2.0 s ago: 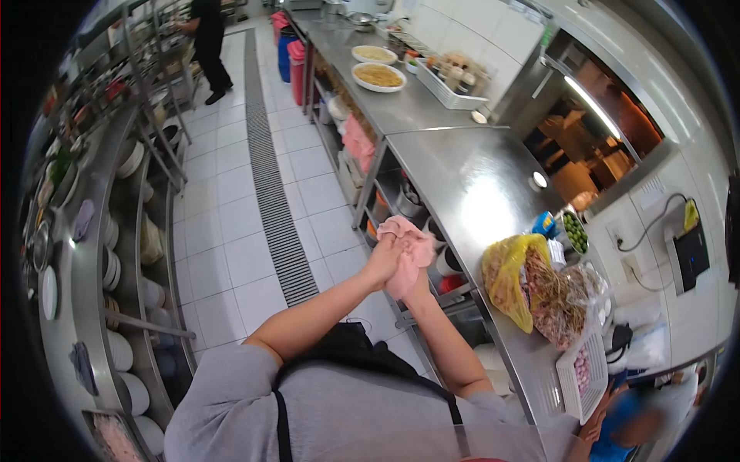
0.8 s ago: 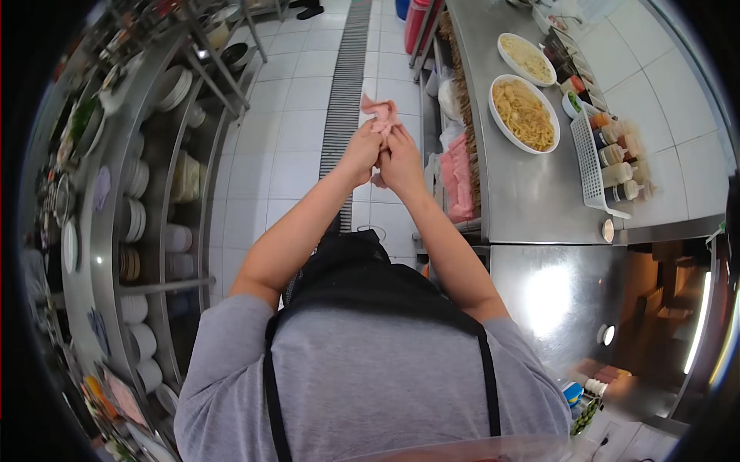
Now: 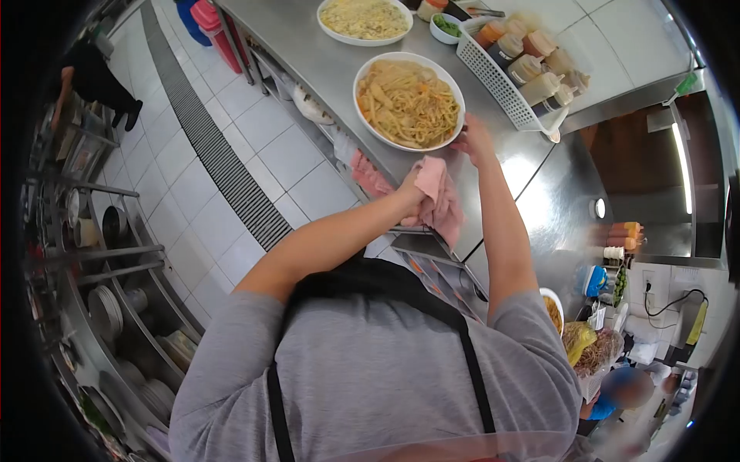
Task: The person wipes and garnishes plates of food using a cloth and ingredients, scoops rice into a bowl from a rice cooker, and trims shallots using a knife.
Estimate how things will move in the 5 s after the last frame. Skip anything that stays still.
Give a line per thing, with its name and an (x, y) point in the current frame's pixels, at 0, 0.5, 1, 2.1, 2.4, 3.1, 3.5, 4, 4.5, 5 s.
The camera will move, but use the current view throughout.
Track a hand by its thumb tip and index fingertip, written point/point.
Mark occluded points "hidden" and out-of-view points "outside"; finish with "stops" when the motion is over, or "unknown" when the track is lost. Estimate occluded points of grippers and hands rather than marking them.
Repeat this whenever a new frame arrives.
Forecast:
pink cloth: (437, 196) (372, 156) (365, 142) (378, 97) (392, 94) (375, 104) (388, 109) (382, 96) (448, 183) (461, 177)
white bowl of fried noodles: (408, 102) (410, 103) (410, 102) (429, 124) (446, 123) (438, 93) stops
white plate with omelette: (552, 313) (552, 313) (552, 313) (552, 313) (552, 313) (552, 313) (564, 236) (531, 175) (515, 173) (517, 195)
left hand: (431, 159)/(441, 169) (353, 113)/(364, 121) (363, 124)/(363, 124) (382, 77)/(385, 82) (413, 72)/(413, 80) (378, 80)/(385, 88) (403, 78)/(401, 88) (380, 66)/(388, 72) (462, 176)/(456, 170) (468, 160)/(467, 160)
right hand: (472, 111)/(464, 112) (460, 121)/(453, 119) (458, 124)/(458, 111) (476, 110)/(467, 95) (450, 78)/(439, 71) (558, 310)/(561, 311) (551, 278)/(557, 273) (510, 217)/(507, 216) (487, 206)/(492, 209) (512, 239)/(516, 232)

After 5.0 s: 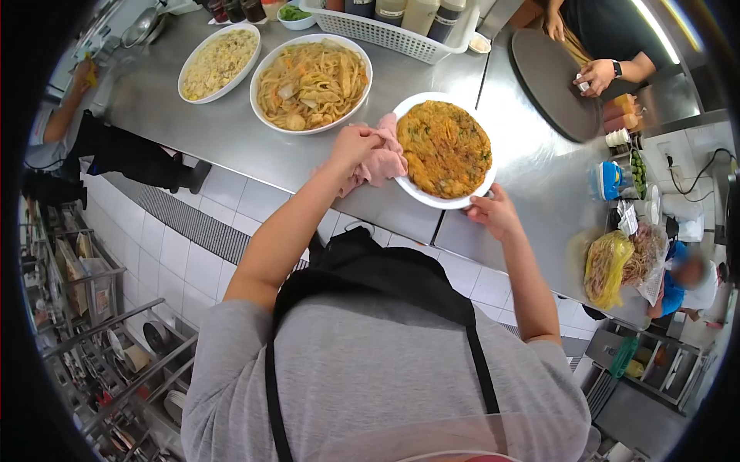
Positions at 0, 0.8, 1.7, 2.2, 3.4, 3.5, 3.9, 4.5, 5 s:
pink cloth: (379, 158) (376, 161) (323, 187) (148, 119) (142, 89) stops
white plate with omelette: (443, 149) (447, 134) (428, 131) stops
left hand: (379, 136)/(381, 134) (372, 163)/(374, 157) (326, 174)/(327, 175) (145, 104)/(146, 100) (163, 90)/(163, 84) (163, 90)/(163, 84) (153, 71)/(149, 61) outside outside
right hand: (474, 193)/(479, 180) (473, 74)/(461, 67) (499, 94)/(502, 91) outside outside outside outside outside outside

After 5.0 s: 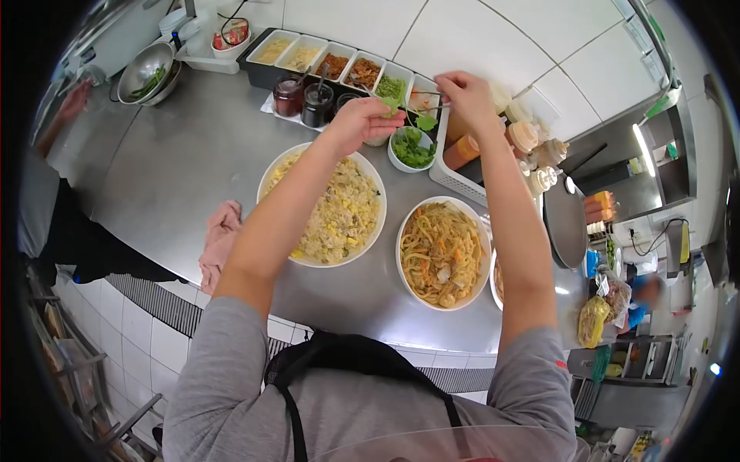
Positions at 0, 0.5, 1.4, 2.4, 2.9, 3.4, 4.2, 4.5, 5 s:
green herb sprig: (423, 119) (433, 118) (392, 196) (418, 167) (466, 189) (527, 275) hidden hidden hidden
left hand: (386, 103)/(396, 104) (401, 91)/(415, 102) (365, 130)/(370, 124) (407, 163)/(404, 158) (420, 137)/(422, 138) (398, 167)/(403, 153) (211, 295)/(204, 284) (213, 318)/(206, 310) (231, 227)/(225, 215)
right hand: (437, 83)/(437, 85) (429, 107)/(427, 111) (399, 187)/(394, 182) (434, 163)/(436, 159) (481, 188)/(480, 184) (540, 273)/(541, 268) (453, 87)/(454, 79) (436, 104)/(433, 85) (397, 85)/(398, 86)

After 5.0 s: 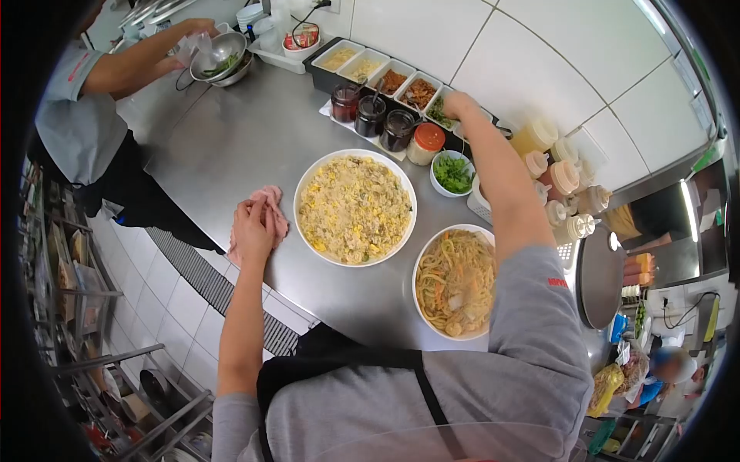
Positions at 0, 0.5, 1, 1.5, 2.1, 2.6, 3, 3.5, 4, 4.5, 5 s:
small metal spoon: hidden hidden (463, 118) (504, 178) (502, 270) (449, 93) (442, 98) (434, 104) (427, 109) (443, 86) (495, 278)
left hand: (268, 208)/(264, 196) (267, 207)/(262, 192) (278, 207)/(276, 185) (276, 181)/(278, 180) (260, 200)/(261, 189) (263, 222)/(265, 234) (267, 220)/(267, 232) (270, 222)/(268, 230) (272, 222)/(269, 231) (273, 223)/(269, 232) (278, 223)/(276, 232)
right hand: (450, 109)/(451, 111) (457, 107)/(457, 108) (475, 111)/(467, 108) (529, 198)/(518, 184) (525, 288)/(522, 275) (459, 86)/(458, 84) (422, 97)/(425, 97) (430, 87)/(432, 86) (429, 97)/(429, 98) (456, 95)/(453, 93) (515, 292)/(514, 282)

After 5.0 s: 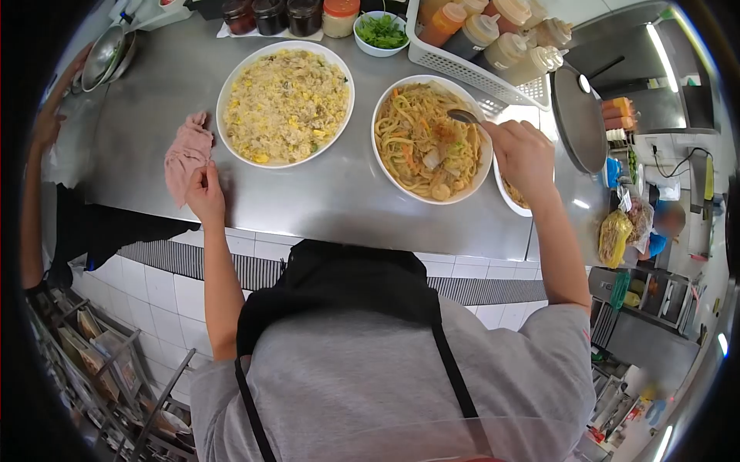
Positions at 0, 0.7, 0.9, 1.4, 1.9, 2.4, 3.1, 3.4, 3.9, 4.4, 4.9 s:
small metal tongs: outside outside outside outside outside outside outside (129, 25) (111, 52) (115, 46) outside
small metal spoon: (466, 118) outside outside hidden hidden hidden hidden hidden hidden hidden hidden
steel bowl of green beans: (103, 57) (103, 57) (103, 57) (103, 57) (103, 57) (103, 57) (103, 57) (98, 60) (87, 63) (83, 85) (92, 88)
right hand: (497, 129)/(491, 118) outside outside outside outside outside outside (132, 26)/(147, 8) (116, 51)/(127, 32) (120, 48)/(131, 35) outside

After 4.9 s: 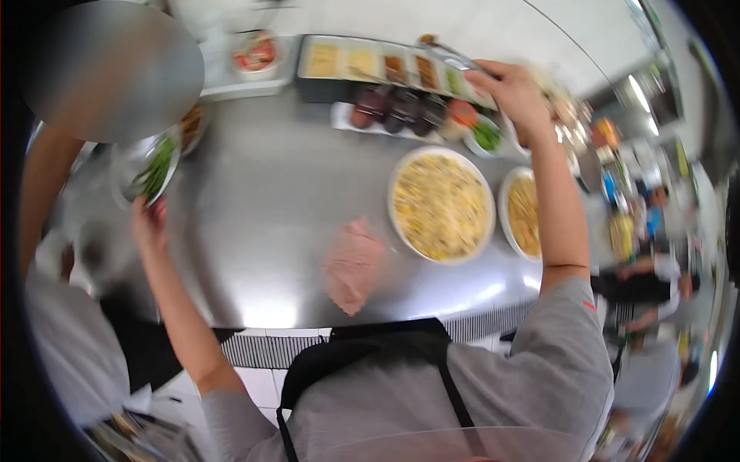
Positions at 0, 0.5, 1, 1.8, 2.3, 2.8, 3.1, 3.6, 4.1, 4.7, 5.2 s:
pink cloth: (354, 264) (354, 264) (354, 264) (354, 264) (354, 264) (354, 264) (354, 264) (355, 265) (344, 240) (346, 228) (366, 200)
small metal tongs: (456, 58) (585, 216) (555, 215) (198, 99) (204, 86) (568, 206) (551, 222) (554, 220) (329, 49) (332, 51) (356, 68)
steel bowl of green beans: (147, 165) (157, 167) (168, 183) (148, 247) (141, 170) (163, 122) stops
left hand: (140, 191)/(150, 188) (158, 203)/(167, 199) (169, 228)/(178, 222) (160, 288)/(170, 284) (142, 209)/(154, 208) (144, 162)/(164, 171) (200, 185)/(216, 198) (370, 245)/(365, 240) (376, 261)/(367, 237) (370, 246)/(368, 227) (383, 177)/(377, 179)
right hand: (471, 76)/(476, 69) (594, 223)/(599, 223) (571, 225)/(575, 214) (205, 100)/(212, 79) (213, 87)/(219, 70) (573, 212)/(575, 208) (559, 233)/(565, 227) (570, 235)/(578, 225) (342, 56)/(360, 38) (341, 55)/(347, 37) (524, 241)/(514, 246)

